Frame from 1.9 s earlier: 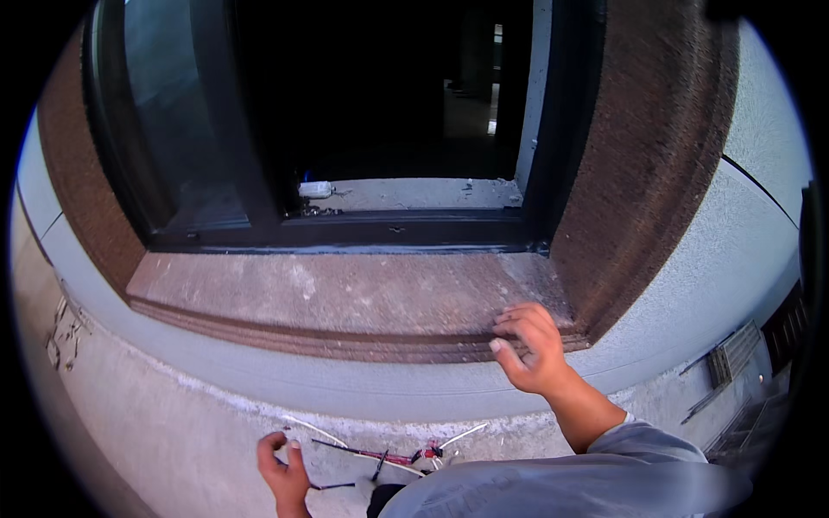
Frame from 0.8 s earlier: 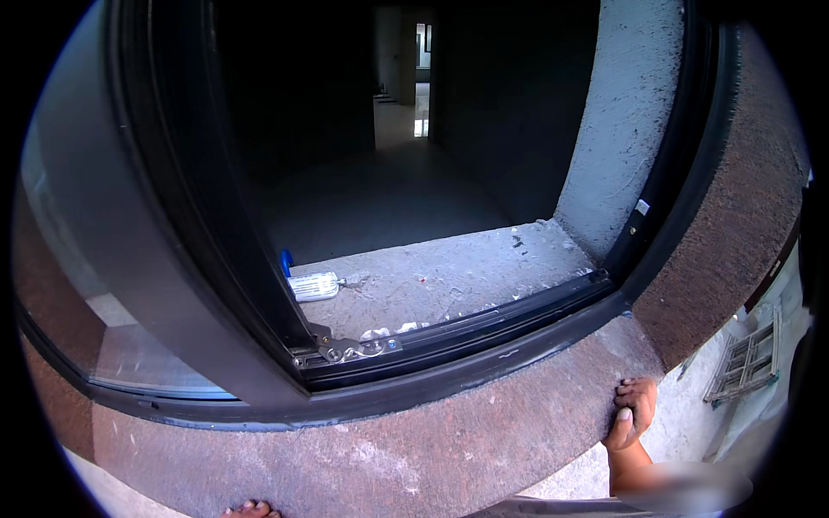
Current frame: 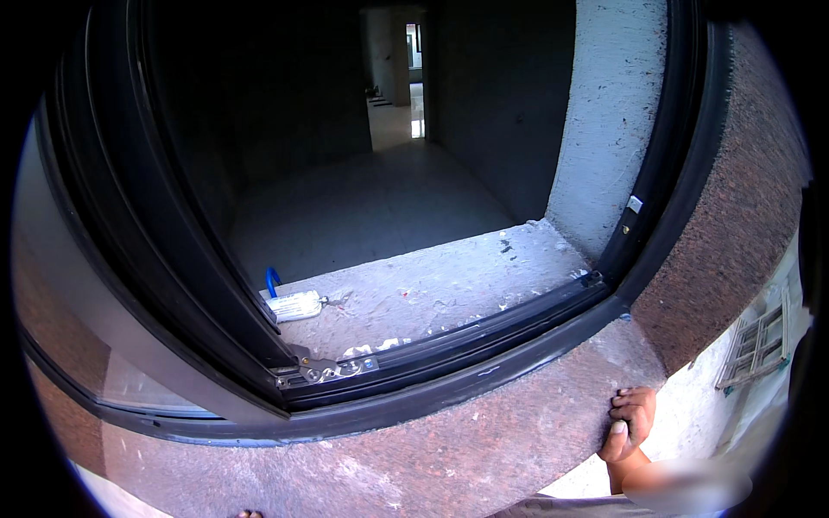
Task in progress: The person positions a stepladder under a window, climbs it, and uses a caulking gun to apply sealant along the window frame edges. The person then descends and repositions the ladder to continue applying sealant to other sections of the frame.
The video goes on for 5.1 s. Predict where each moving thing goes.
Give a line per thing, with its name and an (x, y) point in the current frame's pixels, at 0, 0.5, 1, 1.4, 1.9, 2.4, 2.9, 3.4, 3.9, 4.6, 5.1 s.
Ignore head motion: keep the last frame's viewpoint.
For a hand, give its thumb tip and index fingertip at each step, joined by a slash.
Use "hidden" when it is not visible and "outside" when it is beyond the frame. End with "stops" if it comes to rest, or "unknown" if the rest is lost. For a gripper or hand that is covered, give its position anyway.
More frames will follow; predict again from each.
left hand: outside outside/(258, 511) outside/(250, 504) (256, 515)/(247, 499) (248, 507)/(242, 497) (261, 515)/(255, 504) stops
right hand: (613, 421)/(617, 417) (610, 419)/(612, 417) (602, 417)/(605, 416) (598, 416)/(603, 412) (592, 416)/(602, 412) (601, 413)/(605, 409) stops

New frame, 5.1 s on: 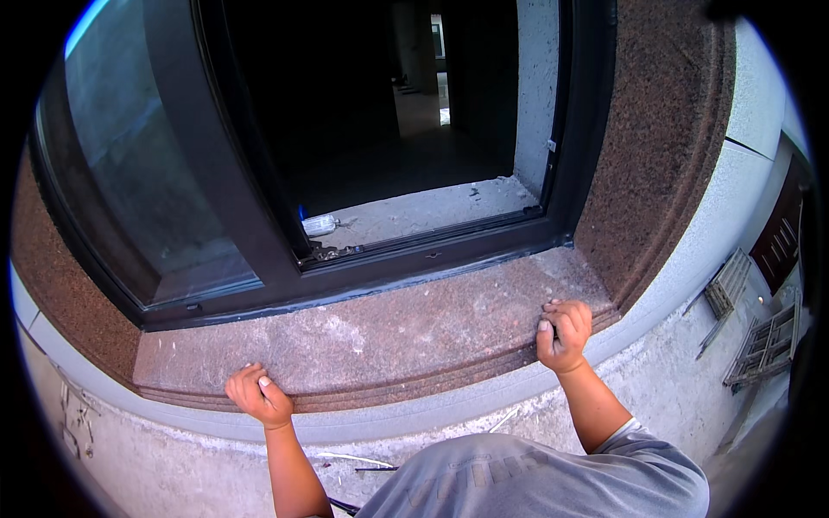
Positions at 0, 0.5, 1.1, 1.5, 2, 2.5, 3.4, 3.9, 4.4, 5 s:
left hand: (263, 376)/(263, 372) (262, 376)/(262, 371) (262, 376)/(261, 371) (261, 377)/(260, 371) (261, 376)/(260, 371) (262, 378)/(259, 373) (254, 360)/(253, 356) (298, 374)/(265, 361) outside outside
right hand: (544, 322)/(547, 319) (544, 322)/(546, 319) (543, 322)/(545, 319) (543, 322)/(546, 319) (542, 323)/(544, 318) (543, 323)/(545, 318) (529, 330)/(533, 316) (533, 348)/(541, 322) (541, 336)/(544, 311) (526, 273)/(539, 258)

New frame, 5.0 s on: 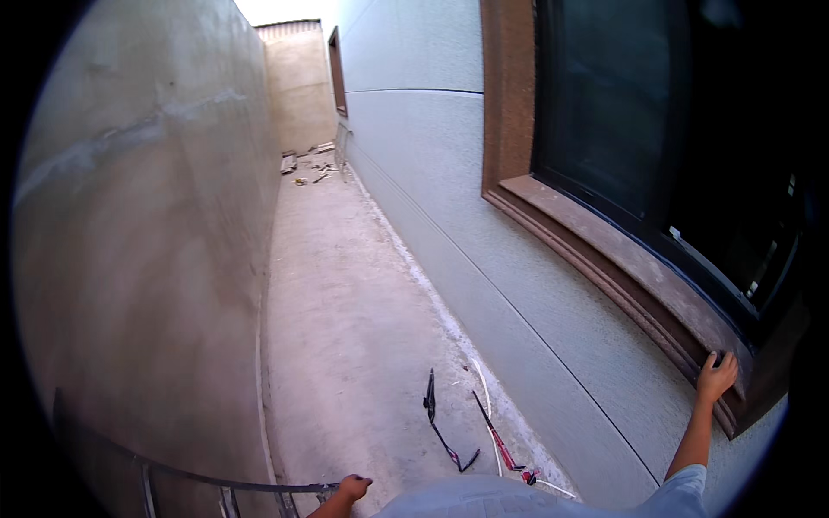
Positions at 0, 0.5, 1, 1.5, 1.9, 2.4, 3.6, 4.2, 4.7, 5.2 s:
gray metal stepladder: (214, 499) (214, 499) (214, 499) (197, 488) outside (290, 514) (454, 365) (453, 343) (433, 366) (435, 359)
left hand: (371, 480)/(365, 482) outside unknown
right hand: (718, 354)/(729, 352) (694, 351)/(708, 335) (707, 363)/(721, 344) (618, 430)/(626, 421) outside outside (573, 355)/(569, 359) (530, 344)/(549, 349) outside outside

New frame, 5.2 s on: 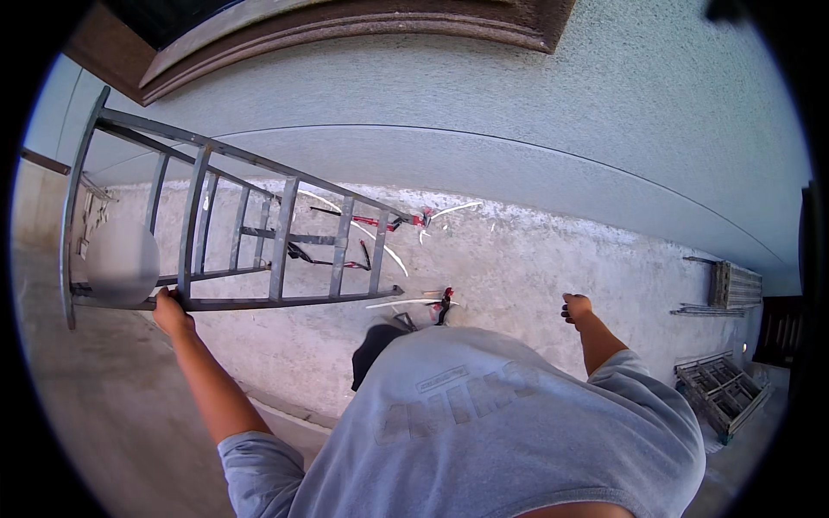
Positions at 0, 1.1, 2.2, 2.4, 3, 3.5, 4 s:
gray metal stepladder: (227, 223) (181, 206) (189, 188) (187, 200) (194, 195) (175, 93) (175, 93)
left hand: (162, 287)/(169, 286) (91, 249)/(86, 249) (95, 257)/(100, 274) (103, 259)/(106, 275) (113, 258)/(114, 280) unknown
right hand: (561, 293)/(563, 298) (367, 6)/outside (407, 28)/(396, 0) (415, 39)/(405, 9) (380, 60)/(405, 27) (361, 61)/(392, 38) (343, 50)/(378, 40)

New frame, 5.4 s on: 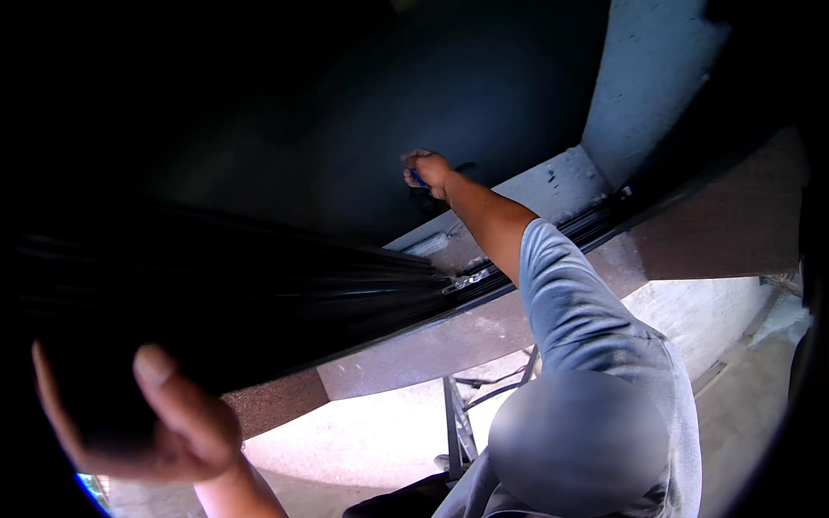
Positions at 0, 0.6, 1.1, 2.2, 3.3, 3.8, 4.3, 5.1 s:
blue caulking gun: (427, 194) (455, 228) (557, 516) hidden hidden hidden hidden hidden
left hand: (116, 358)/(42, 345) (204, 332)/(91, 302) (529, 510)/(459, 484) outside/(337, 515) (318, 515)/(313, 498) outside/(230, 516) unknown
right hand: (403, 161)/(399, 158) outside unknown

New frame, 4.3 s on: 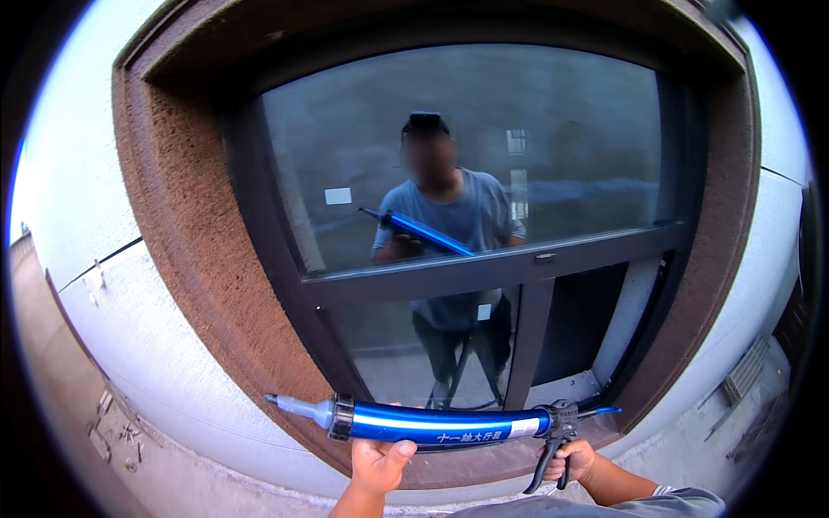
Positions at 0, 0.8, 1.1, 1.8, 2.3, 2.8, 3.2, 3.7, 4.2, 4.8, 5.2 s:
blue caulking gun: (453, 426) (461, 395) (506, 329) (531, 336) (489, 357) (477, 384) (464, 361) (426, 334) (356, 269) (413, 344) (413, 338)
left hand: (409, 444)/(397, 409) (385, 422)/(374, 387) (258, 310)/(199, 292) (244, 306)/(205, 288) (390, 394)/(397, 325) (386, 414)/(405, 349) (387, 375)/(395, 328) (308, 257)/(353, 249) (225, 194)/(277, 182) (320, 357)/(308, 302) (322, 337)/(313, 286)
right hand: (563, 450)/(539, 456) (568, 475)/(544, 460) (595, 470)/(572, 447) (594, 487)/(576, 464) (581, 484)/(565, 460) (574, 481)/(564, 459) (571, 475)/(553, 456) (553, 511)/(545, 462) (553, 466)/(526, 423) (543, 445)/(509, 443) (540, 449)/(507, 444)

